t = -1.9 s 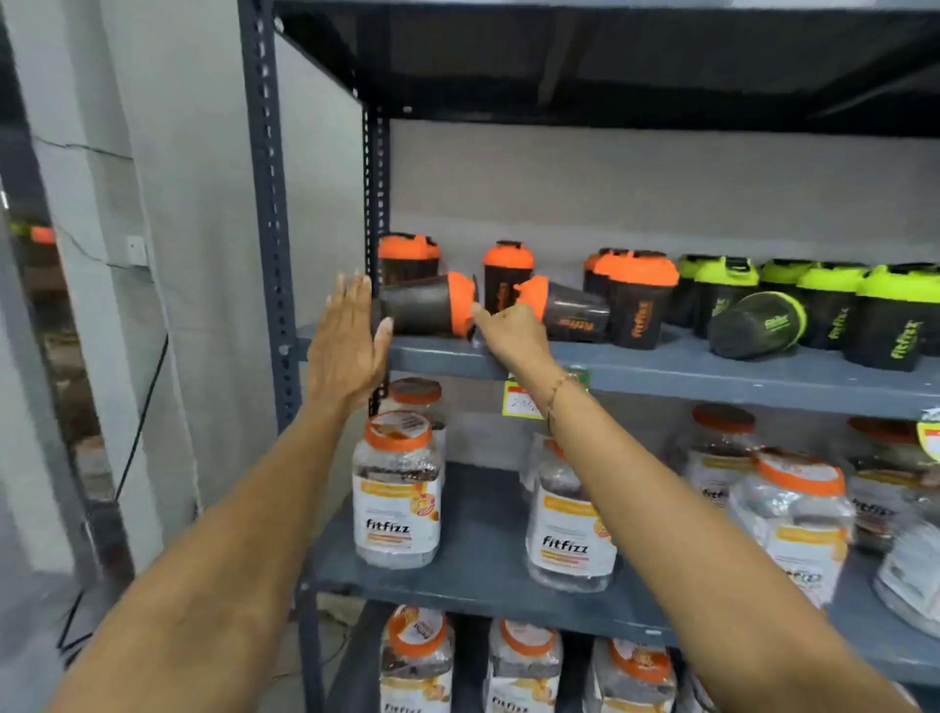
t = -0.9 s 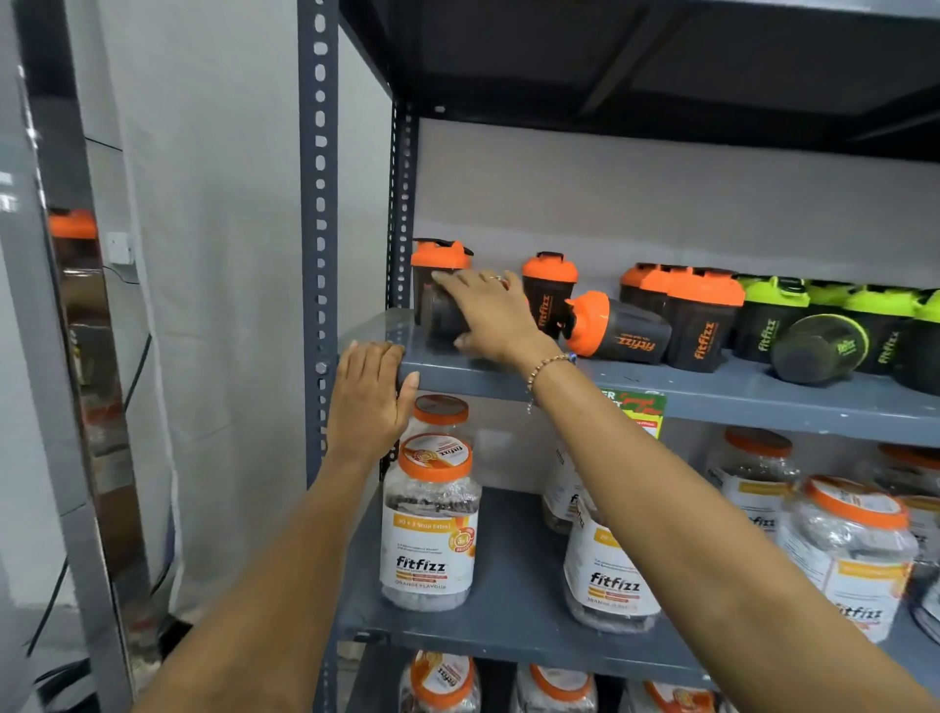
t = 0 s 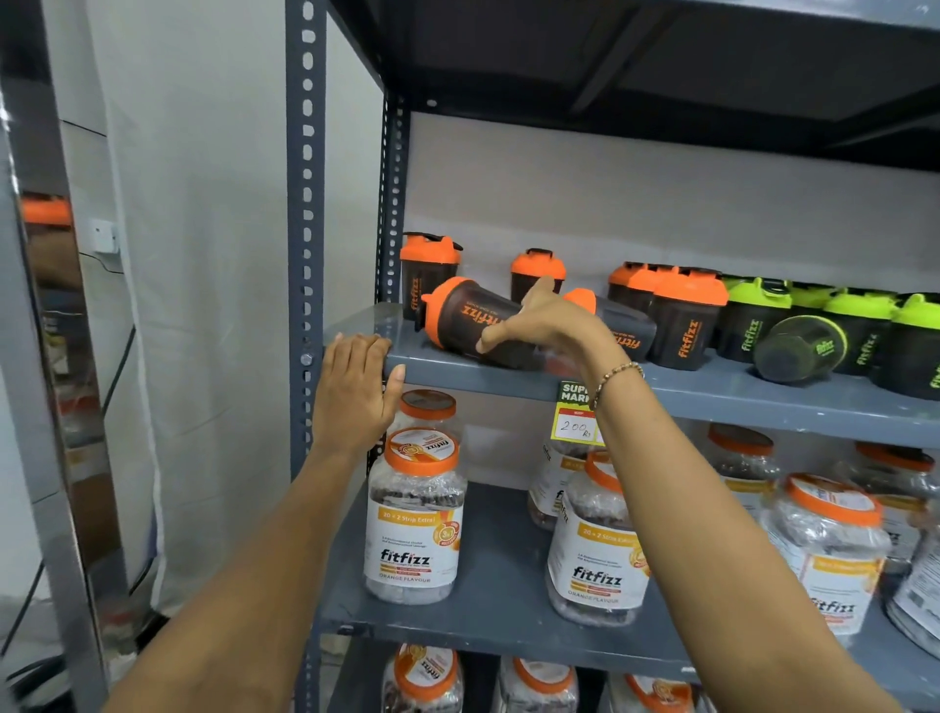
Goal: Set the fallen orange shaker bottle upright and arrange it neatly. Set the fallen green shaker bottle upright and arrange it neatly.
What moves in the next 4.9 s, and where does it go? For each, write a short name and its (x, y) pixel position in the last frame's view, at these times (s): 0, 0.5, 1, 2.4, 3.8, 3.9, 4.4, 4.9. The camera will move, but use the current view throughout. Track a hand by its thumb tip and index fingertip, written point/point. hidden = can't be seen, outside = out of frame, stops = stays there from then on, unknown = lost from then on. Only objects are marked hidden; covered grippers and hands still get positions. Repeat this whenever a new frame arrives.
orange-lidded black shaker bottle: (477, 320) (469, 279) (440, 282) stops
orange-lidded black shaker bottle: (620, 326) (620, 326) (620, 326) (586, 317) (561, 305) stops
left hand: (396, 365)/(380, 351) (397, 365)/(381, 349) (394, 364)/(382, 346) (502, 379)/(486, 363) (587, 385)/(575, 371) (637, 394)/(621, 380) (758, 408)/(725, 395) (763, 410)/(727, 394)
right hand: (478, 344)/(526, 299) (432, 301)/(448, 306) (398, 328)/(449, 306) (617, 357)/(622, 314) (742, 338)/(730, 335) (809, 356)/(791, 357) (837, 318)/(824, 367) (844, 329)/(825, 356)

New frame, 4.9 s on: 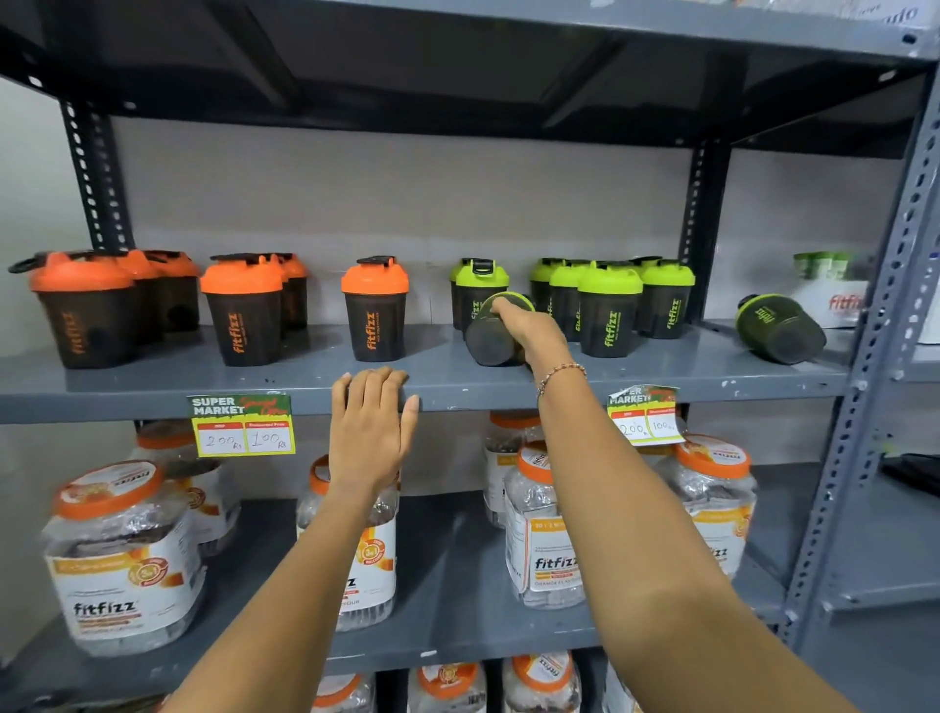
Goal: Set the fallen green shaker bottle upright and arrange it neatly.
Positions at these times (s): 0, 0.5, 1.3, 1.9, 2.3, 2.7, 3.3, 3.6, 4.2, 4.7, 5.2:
green-lidded black shaker bottle: (498, 329) (471, 330) (511, 300) (473, 306) stops
green-lidded black shaker bottle: (780, 328) (780, 328) (780, 328) (780, 328) (780, 328) (780, 328) (742, 309) (685, 286) (672, 308) stops
left hand: (409, 394)/(395, 381) (409, 396)/(396, 382) (408, 399)/(396, 382) (408, 399)/(394, 379) (411, 396)/(407, 381) (589, 387)/(570, 379) (590, 388)/(564, 376) (589, 390)/(564, 376) (591, 387)/(566, 373) (621, 326)/(608, 328) (642, 338)/(577, 316)
right hand: (482, 305)/(504, 331) (469, 315)/(489, 331) (473, 314)/(483, 321) (442, 354)/(496, 326) (487, 341)/(519, 315) (726, 285)/(719, 289) (756, 303)/(753, 317) (691, 314)/(680, 316) (677, 353)/(682, 335) (679, 345)/(700, 323) (674, 345)/(708, 316)

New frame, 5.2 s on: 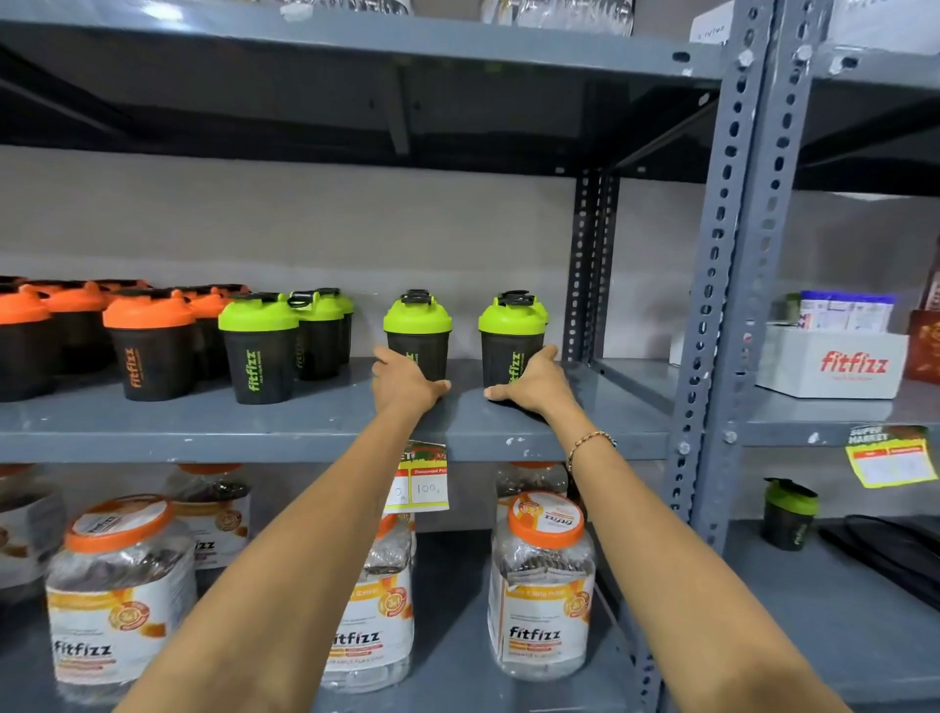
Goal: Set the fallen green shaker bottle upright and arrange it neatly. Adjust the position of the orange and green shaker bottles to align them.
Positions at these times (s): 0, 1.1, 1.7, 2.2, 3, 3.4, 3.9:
green-lidded black shaker bottle: (260, 348) (260, 348) (260, 348) (260, 348) (283, 342) stops
left hand: (452, 382)/(386, 355) (431, 389)/(383, 367) (440, 388)/(382, 366) (253, 362)/(248, 356) (176, 383)/(123, 360) stops
right hand: (486, 391)/(540, 358) (505, 387)/(556, 368) (502, 394)/(554, 372) (369, 384)/(370, 376) (242, 390)/(312, 367) stops

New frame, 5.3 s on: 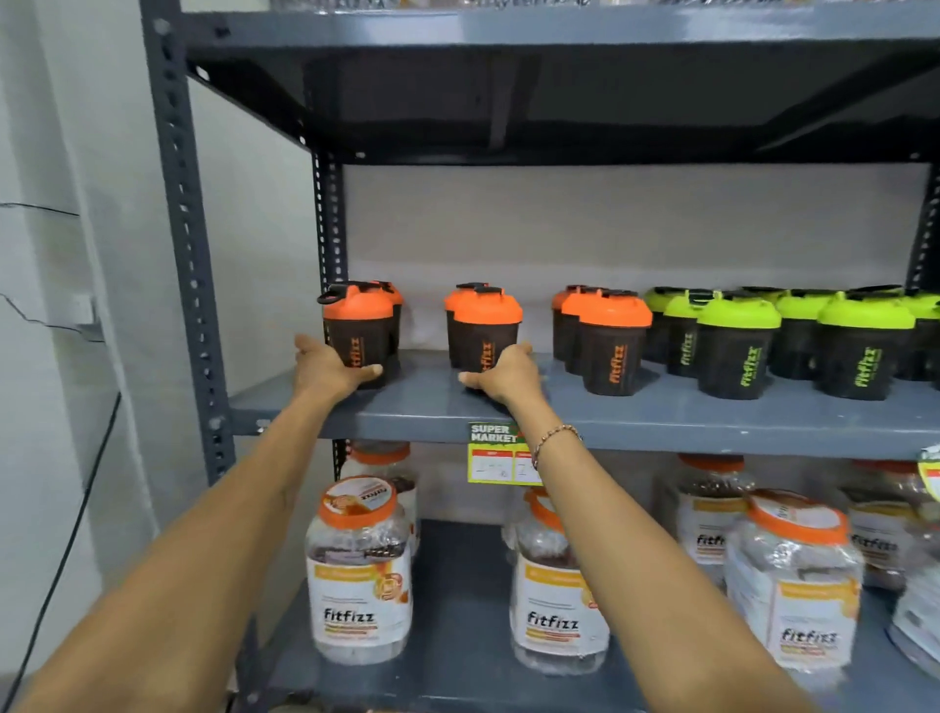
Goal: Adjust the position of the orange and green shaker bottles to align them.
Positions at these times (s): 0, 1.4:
orange-lidded black shaker bottle: (486, 335) (465, 334)
left hand: (383, 369)/(314, 347) (363, 373)/(318, 355)
right hand: (456, 376)/(514, 355) (443, 378)/(490, 359)

